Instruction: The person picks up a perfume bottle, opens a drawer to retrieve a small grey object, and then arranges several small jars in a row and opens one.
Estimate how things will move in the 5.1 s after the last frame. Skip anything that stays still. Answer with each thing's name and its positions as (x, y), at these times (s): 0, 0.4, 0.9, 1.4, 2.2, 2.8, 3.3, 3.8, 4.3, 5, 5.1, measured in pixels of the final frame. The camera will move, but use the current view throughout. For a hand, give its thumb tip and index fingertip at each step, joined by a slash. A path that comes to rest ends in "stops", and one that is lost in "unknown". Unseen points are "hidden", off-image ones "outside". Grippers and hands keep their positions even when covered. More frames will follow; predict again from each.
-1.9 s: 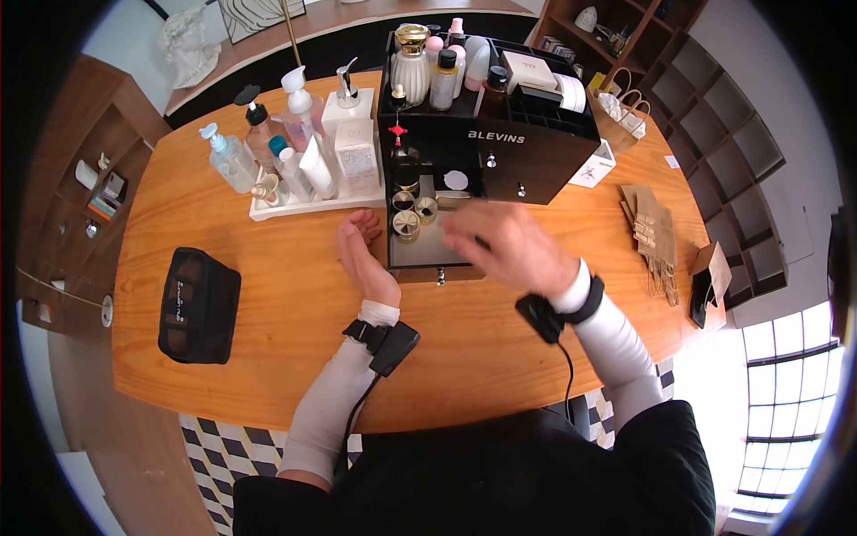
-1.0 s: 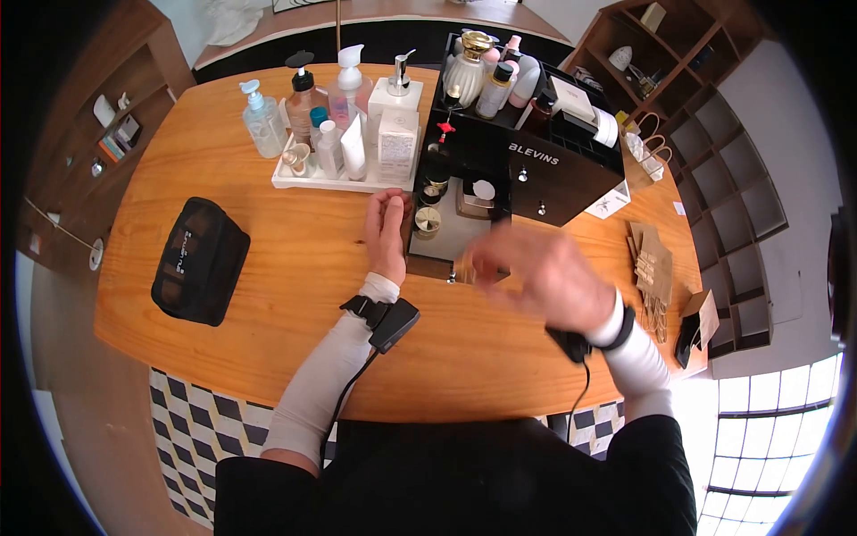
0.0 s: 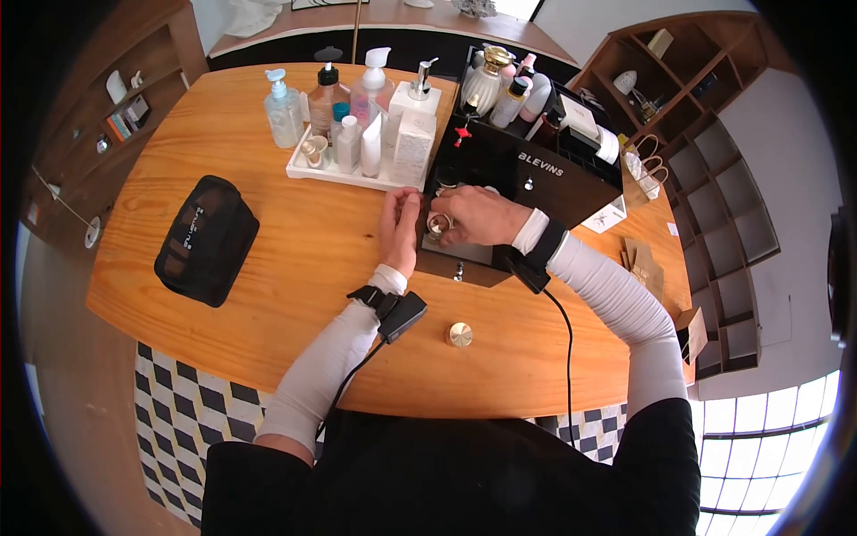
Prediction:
medium gold-lidded jar: (438, 224) (454, 209) (483, 341) stops
square gold-lidded jar: (484, 201) (484, 201) (484, 201) (472, 203) (473, 218) (529, 249) (519, 339) stops
small gold-lidded jar: (441, 197) (441, 197) (441, 197) (441, 197) (441, 197) (441, 197) (441, 197) (441, 197) (439, 198) (440, 227) (438, 230)
dark jar with gold lid: (447, 178) (447, 178) (447, 178) (447, 178) (447, 178) (447, 178) (447, 178) (447, 178) (451, 197) (456, 223) (455, 225)
right hand: (446, 244)/(442, 220) (463, 226)/(463, 209) (500, 342)/(495, 310) (480, 220)/(478, 195) (479, 229)/(457, 191) (540, 267)/(505, 208) (520, 353)/(503, 311) (450, 242)/(454, 179) (447, 241)/(442, 173) (445, 252)/(439, 223) (445, 249)/(443, 227)

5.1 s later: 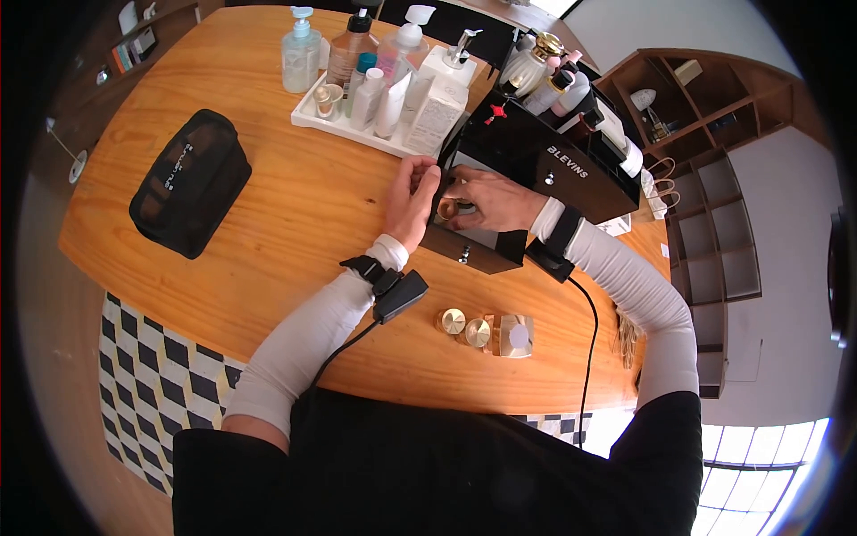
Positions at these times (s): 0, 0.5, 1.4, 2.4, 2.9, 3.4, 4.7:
black organizer drawer: (477, 228) (477, 228) (477, 228) (477, 228) (477, 228) (486, 206) (490, 160)
small gold-lidded jar: (447, 208) (440, 213) (436, 219) (451, 217) (568, 286) (534, 298) (529, 298)
dark jar with gold lid: (465, 205) (457, 209) (459, 210) hidden hidden (565, 312) (578, 314)
left hand: (438, 168)/(436, 163) (431, 165)/(435, 164) (425, 163)/(434, 165) (422, 161)/(435, 163) (394, 166)/(405, 173) (454, 247)/(465, 250) (490, 308)/(489, 260)
right hand: (453, 229)/(453, 205) (452, 231)/(439, 208) (456, 227)/(442, 211) (475, 231)/(457, 214) (579, 302)/(584, 285) (546, 319)/(558, 297) (559, 349)/(585, 325)

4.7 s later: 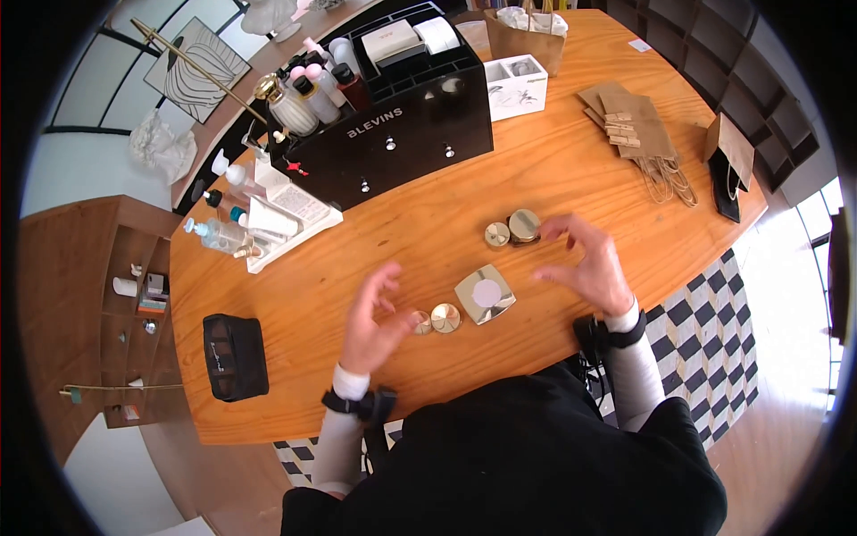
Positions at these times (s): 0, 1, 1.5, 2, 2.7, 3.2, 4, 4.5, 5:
small gold-lidded jar: (420, 323) (366, 280) (391, 266) (375, 274) (380, 275) (380, 275) (380, 275) (378, 284) (375, 282)
medium gold-lidded jar: (446, 318) (378, 265) (403, 254) (386, 264) (396, 266) (396, 266) (396, 266) (393, 277) (388, 279)
square gold-lidded jar: (485, 293) (485, 293) (485, 293) (485, 293) (485, 293) (485, 293) (439, 247) stops
small gold-lidded jar: (497, 234) (497, 234) (497, 234) (460, 262) (401, 305) (356, 293) stops
dark jar with gold lid: (524, 225) (518, 232) (409, 226) (400, 264) (388, 286) (388, 286) (405, 274) (403, 276) (401, 282)
left hand: (411, 303)/(390, 262) (391, 279)/(372, 250) (410, 271)/(393, 245) (398, 287)/(377, 255) (362, 301)/(354, 262) (357, 304)/(339, 267) (389, 302)/(366, 264) (400, 293)/(380, 263) (400, 288)/(385, 261)
right hand: (531, 277)/(544, 228) (528, 256)/(519, 214) (428, 245)/(412, 202) (418, 270)/(396, 244) (393, 330)/(368, 312) (392, 275)/(358, 221) (428, 272)/(422, 238) stops

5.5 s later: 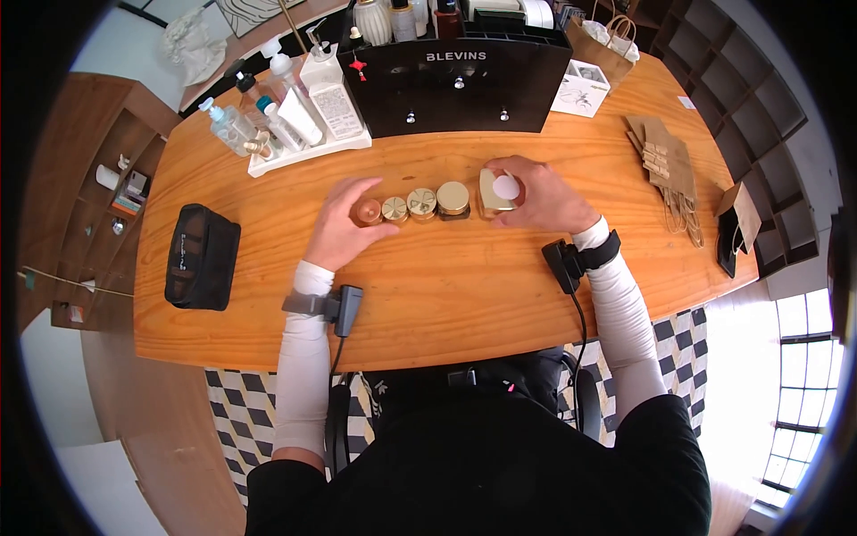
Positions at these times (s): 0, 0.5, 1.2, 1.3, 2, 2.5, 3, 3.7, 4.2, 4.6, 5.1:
small gold-lidded jar: (394, 210) (394, 210) (394, 210) (394, 210) (402, 189) (402, 190) (401, 190) (416, 157) (432, 166) (427, 167) (424, 165)
medium gold-lidded jar: (422, 204) (422, 204) (422, 204) (422, 204) (422, 204) (413, 205) (412, 203) (437, 178) (450, 186) (445, 186) (443, 183)
square gold-lidded jar: (499, 192) (490, 194) (490, 194) (489, 193) (480, 199) stops
small gold-lidded jar: (368, 212) (368, 211) (387, 199) (387, 200) (398, 178) (398, 179) (397, 178) (410, 143) (427, 152) (423, 154) (419, 151)
left hand: (390, 224)/(377, 178) (381, 229)/(375, 201) (398, 221)/(389, 193) (397, 223)/(389, 196) (414, 204)/(401, 185) (416, 214)/(403, 190) (418, 214)/(408, 193) (439, 194)/(429, 174) (453, 207)/(442, 177) (450, 213)/(439, 179) (447, 214)/(437, 186)
right hand: (497, 223)/(491, 170) (489, 228)/(484, 165) (485, 229)/(481, 167) (485, 229)/(481, 167) (472, 232)/(469, 172) (472, 232)/(467, 171) (471, 232)/(469, 171) (474, 232)/(472, 174) (473, 232)/(471, 175) (472, 231)/(470, 175) (485, 234)/(474, 164)

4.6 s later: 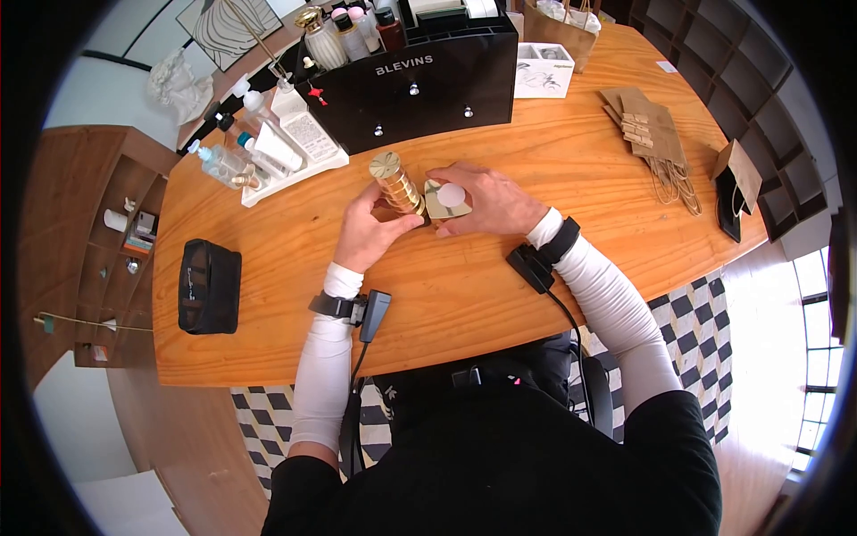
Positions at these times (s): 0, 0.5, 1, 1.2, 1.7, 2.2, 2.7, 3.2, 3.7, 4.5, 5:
small gold-lidded jar: (391, 177) (389, 175) (380, 152) (384, 145) (426, 140) (427, 142) (436, 139) (414, 148) (436, 141) (477, 157) (454, 166)
medium gold-lidded jar: (402, 193) (400, 190) (393, 171) (398, 164) (436, 162) (434, 163) (438, 162) (417, 170) (438, 164) (477, 175) (456, 184)
square gold-lidded jar: (447, 200) (449, 200) (445, 199) (447, 199) (449, 204) (446, 207) (446, 207) (446, 207) (445, 211) (472, 201) hidden
small gold-lidded jar: (384, 165) (381, 163) (371, 137) (374, 130) (418, 124) (421, 126) (435, 121) (414, 129) (437, 121) (478, 140) (453, 147)
dark jar with gold lid: (414, 213) (413, 207) (411, 193) (417, 186) (448, 187) (441, 188) (435, 190) (427, 194) (422, 196) (461, 192) (441, 203)
left hand: (419, 217)/(406, 186) (419, 218)/(407, 193) (417, 206)/(404, 180) (424, 198)/(411, 172) (456, 196)/(440, 162) (456, 206)/(436, 168) (450, 205)/(431, 171) (446, 200)/(425, 168) (459, 202)/(439, 171) (483, 207)/(463, 186) (459, 216)/(443, 190)
right hand: (443, 232)/(435, 177) (457, 232)/(436, 166) (456, 232)/(438, 162) (455, 233)/(439, 161) (456, 236)/(438, 163) (452, 220)/(445, 133) (443, 187)/(446, 84) (422, 190)/(396, 112) (438, 185)/(423, 106) (474, 195)/(465, 126) (458, 204)/(443, 137)

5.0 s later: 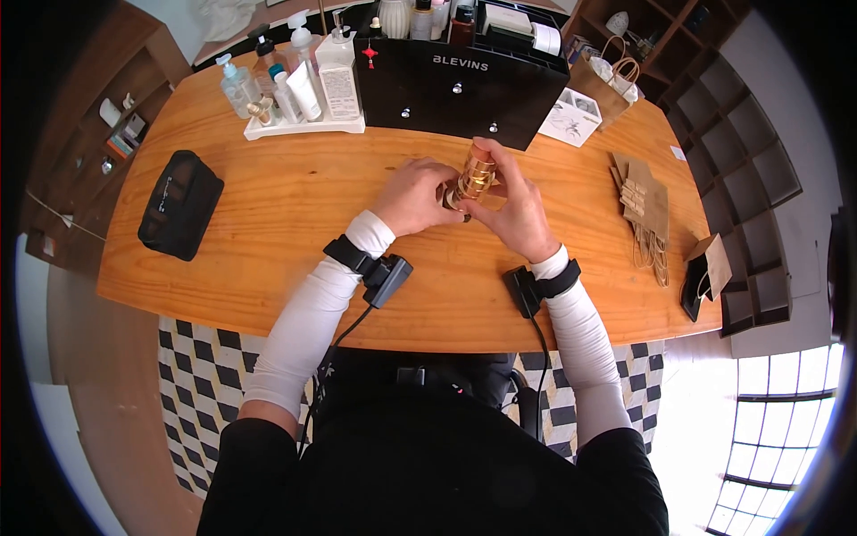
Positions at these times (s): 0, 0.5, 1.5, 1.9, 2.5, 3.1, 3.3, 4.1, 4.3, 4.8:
small gold-lidded jar: (478, 167) (499, 166) (477, 186) (498, 198) (486, 201) (485, 205) (485, 205) (483, 204) (481, 202) (474, 210)
medium gold-lidded jar: (470, 185) (488, 183) (475, 199) (467, 204) (467, 204) (460, 205) stops
square gold-lidded jar: hidden hidden hidden hidden (382, 181) (382, 181) (382, 181) (398, 192) stops
small gold-lidded jar: (483, 151) (506, 150) (477, 173) (505, 185) (498, 194) (496, 195) (496, 196) (505, 207) (505, 205) hidden
dark jar with gold lid: (451, 197) (450, 197) (443, 199) (442, 201) (435, 200) (439, 204) (438, 204) (427, 199) stops
left hand: (459, 216)/(453, 187) (449, 212)/(449, 180) (440, 216)/(441, 183) (440, 215)/(438, 185) (450, 218)/(445, 180) (454, 218)/(449, 194) (455, 218)/(449, 194) (432, 214)/(429, 167) (424, 218)/(419, 173) (427, 217)/(424, 183)
right hand: (466, 203)/(479, 139) (480, 200)/(504, 135) (471, 214)/(477, 163) (495, 212)/(509, 178) (477, 216)/(493, 190) (480, 218)/(495, 190) (480, 218)/(495, 192) (485, 225)/(488, 190) (482, 222)/(485, 190) (448, 228)/(454, 188)

